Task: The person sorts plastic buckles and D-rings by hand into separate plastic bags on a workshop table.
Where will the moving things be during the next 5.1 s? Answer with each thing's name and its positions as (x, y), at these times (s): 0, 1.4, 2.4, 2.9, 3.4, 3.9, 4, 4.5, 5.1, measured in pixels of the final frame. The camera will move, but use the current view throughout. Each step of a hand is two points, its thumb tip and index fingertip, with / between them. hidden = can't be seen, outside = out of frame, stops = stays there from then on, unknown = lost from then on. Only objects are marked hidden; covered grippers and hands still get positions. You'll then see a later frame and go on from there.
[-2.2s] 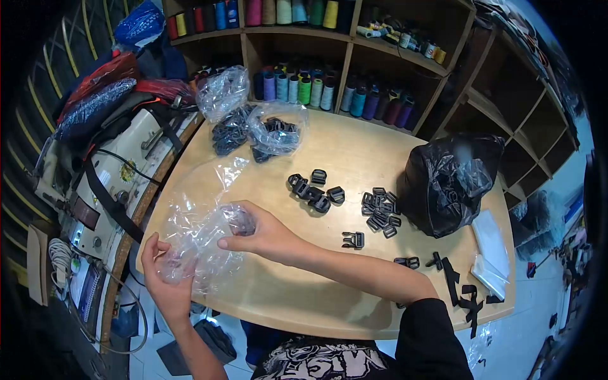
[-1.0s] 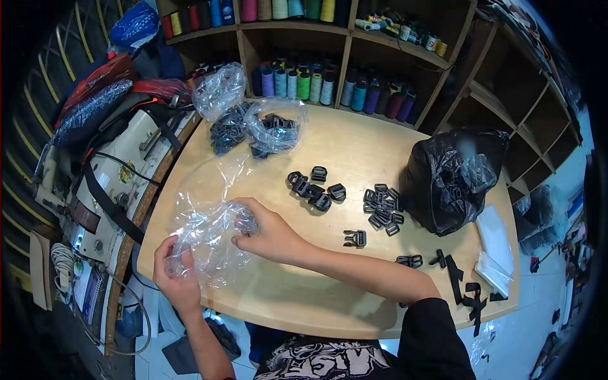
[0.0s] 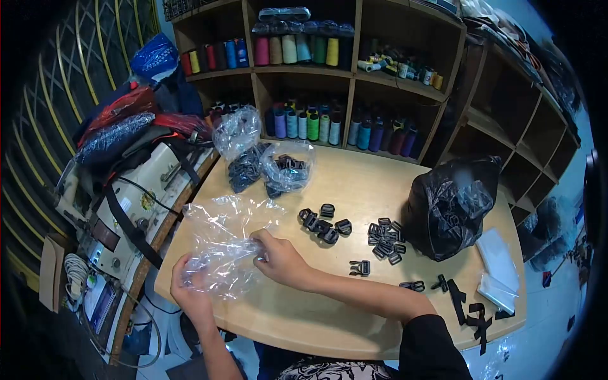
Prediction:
empty clear plastic bag: (226, 249) (226, 244) (217, 224) (228, 236) (245, 218) (226, 224) (224, 222) (216, 213) (233, 233)
left hand: (201, 270)/(188, 254) (222, 255)/(205, 234) (191, 258)/(176, 240) (214, 259)/(202, 230) (227, 246)/(219, 226) (198, 243)/(189, 221) (193, 241)/(183, 219) (183, 237)/(170, 219) (215, 230)/(196, 195)
right hand: (255, 261)/(254, 240) (244, 235)/(230, 204) (261, 223)/(254, 187) (252, 229)/(228, 204) (259, 212)/(260, 193) (259, 210)/(260, 179) (242, 207)/(263, 157) (248, 210)/(268, 172) (460, 195)/(458, 190)

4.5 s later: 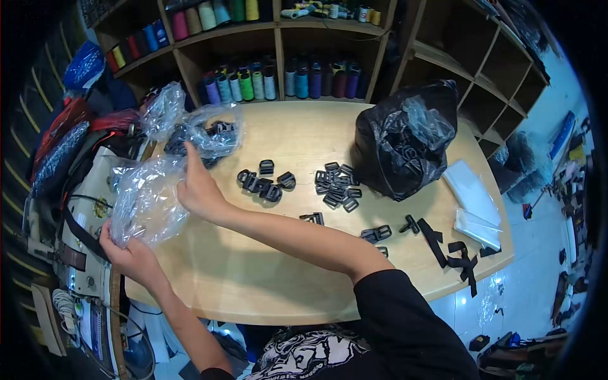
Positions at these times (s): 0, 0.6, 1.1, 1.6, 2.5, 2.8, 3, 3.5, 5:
empty clear plastic bag: (150, 199) (171, 215) (167, 218) stops
black pronged buckle half: (313, 218) (313, 218) (317, 220) (303, 207) (296, 203) (296, 203) (296, 203) (296, 203) (301, 200)
pile of black plastic buckle pieces: (265, 182) (265, 182) (265, 182) (265, 182) (265, 182) (265, 182) (265, 182) (265, 182) (281, 180)
black plastic D-ring: hidden hidden (415, 154) (355, 234) (325, 243) (323, 242) (322, 242) hidden (325, 246)
small black T-shaped piece: (410, 224) (410, 224) (410, 224) (410, 224) (410, 224) (410, 224) (410, 224) (425, 202) (427, 202)
left hand: (123, 234)/(108, 220) (153, 217)/(125, 187) (311, 235)/(314, 215) (299, 219)/(304, 207) (327, 254)/(338, 242) (327, 254)/(338, 242) (326, 254)/(335, 242) (351, 254)/(362, 239) (307, 214)/(298, 158)
right hand: (179, 187)/(191, 142) (410, 123)/(407, 119) (419, 161)/(421, 153) (363, 238)/(356, 222) (372, 261)/(375, 231) (370, 269)/(373, 243) (395, 255)/(398, 237) (427, 212)/(428, 202) (377, 170)/(375, 158)

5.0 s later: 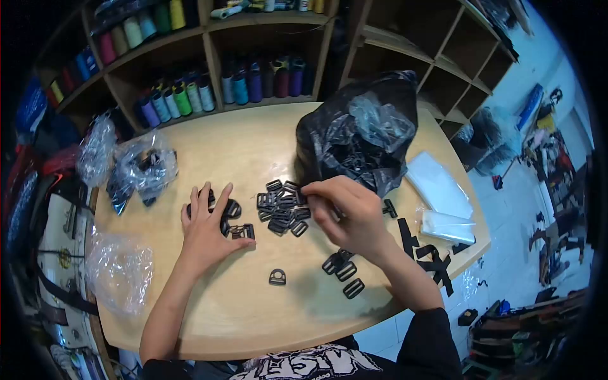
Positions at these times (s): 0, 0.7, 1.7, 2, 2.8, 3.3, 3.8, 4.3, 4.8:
black pronged buckle half: (243, 232) (237, 178) stops
pile of black plastic buckle pieces: (220, 211) (218, 174) (210, 178) stops
black side-release buckle: hidden hidden (260, 238) (262, 238) (210, 253) (186, 254) (166, 232) (144, 157) (134, 159)
left hand: (253, 246)/(232, 187) (242, 182)/(228, 157) (252, 240)/(261, 237) (254, 242)/(255, 244) (200, 262)/(205, 255) (180, 264)/(171, 249) (169, 249)/(156, 229) (139, 166)/(135, 150) (134, 160)/(138, 149)
right hand: (316, 203)/(311, 191) (368, 151)/(372, 146) (295, 228)/(289, 226) (347, 208)/(335, 203) (319, 274)/(313, 255) (342, 213)/(337, 202) (369, 154)/(370, 146) (356, 152)/(358, 139) (364, 142)/(364, 133)

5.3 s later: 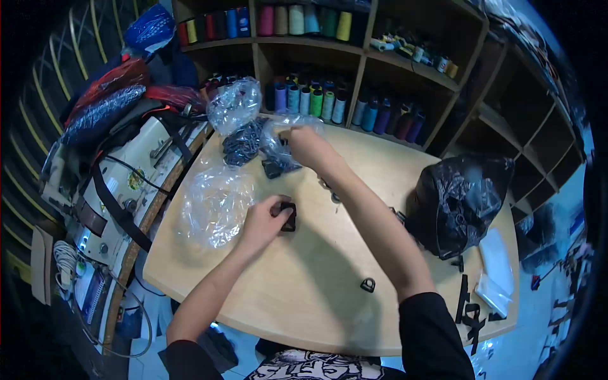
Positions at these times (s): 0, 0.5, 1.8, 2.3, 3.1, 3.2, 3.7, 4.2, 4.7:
black side-release buckle: (287, 217) (287, 220) (291, 260) stops
black side-release buckle: (286, 139) (292, 141) (308, 263) (314, 263) stops
black plastic D-ring: hidden hidden hidden hidden hidden (462, 197) (424, 223) (370, 287) (367, 289)
left hand: (288, 211)/(288, 200) (286, 213)/(282, 203) (287, 246)/(297, 207) (342, 327)/(354, 318) (374, 334)/(385, 329) (386, 322)/(398, 318) (425, 226)/(424, 215) (363, 285)/(370, 282) (433, 225)/(441, 221)
right hand: (294, 144)/(287, 141) (299, 141)/(299, 140) (309, 281)/(312, 245) (466, 191)/(465, 187) (458, 200)/(465, 195) (462, 199)/(467, 193) (457, 222)/(459, 208) (459, 222)/(464, 219) (453, 214)/(456, 203)

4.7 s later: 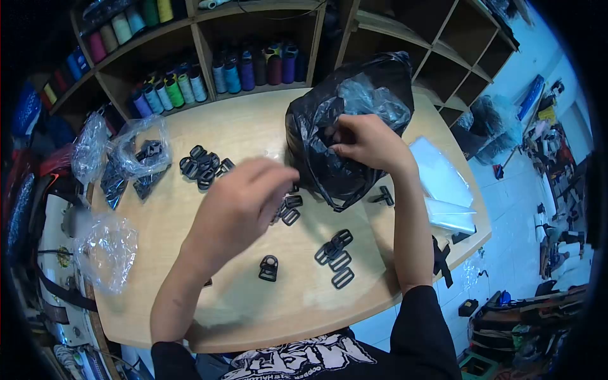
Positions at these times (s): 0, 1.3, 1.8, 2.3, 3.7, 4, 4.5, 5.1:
handful of black D-rings: hidden (247, 224) (239, 213) (237, 216) (247, 230) (247, 230) (233, 253) (250, 268)
left hand: (283, 185)/(291, 177) (225, 194)/(268, 194) (219, 183)/(259, 185) (218, 184)/(256, 185) (232, 196)/(271, 201) (231, 195)/(274, 196) (244, 250)/(254, 233) (260, 277)/(254, 255)
right hand: (334, 150)/(335, 134) (358, 123)/(353, 118) (335, 145)/(340, 132) (353, 125)/(354, 131) (272, 227)/(252, 207) (278, 224)/(261, 206) (316, 172)/(309, 153) (345, 136)/(346, 126)

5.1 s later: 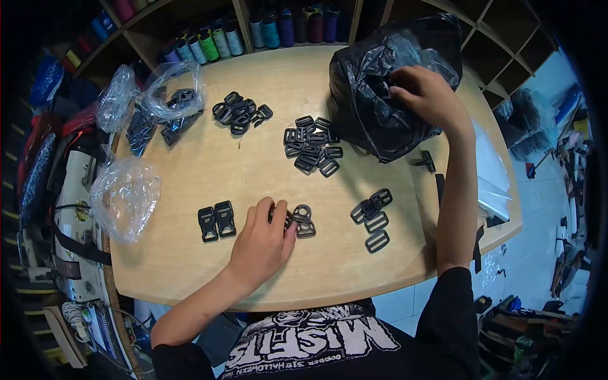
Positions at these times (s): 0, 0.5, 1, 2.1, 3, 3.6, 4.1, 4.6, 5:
handful of black D-rings: (280, 218) (277, 236) stops
small bunch of black D-rings: hidden hidden hidden (291, 106) (288, 145) (284, 138) (276, 134) (268, 129) (263, 128)
left hand: (290, 230)/(287, 204) (247, 173)/(248, 155) (273, 100)/(275, 73) (297, 107)/(308, 93) (288, 106)/(312, 121) (282, 100)/(308, 112) (273, 99)/(306, 106) (266, 93)/(296, 99) (259, 92)/(289, 97)
right hand: (394, 88)/(394, 79) (380, 93)/(388, 79) (390, 85)/(392, 77) (389, 97)/(390, 91) (467, 148)/(460, 141) (478, 139)/(474, 130) (378, 87)/(404, 64) (353, 78)/(357, 60) (357, 74)/(356, 60)

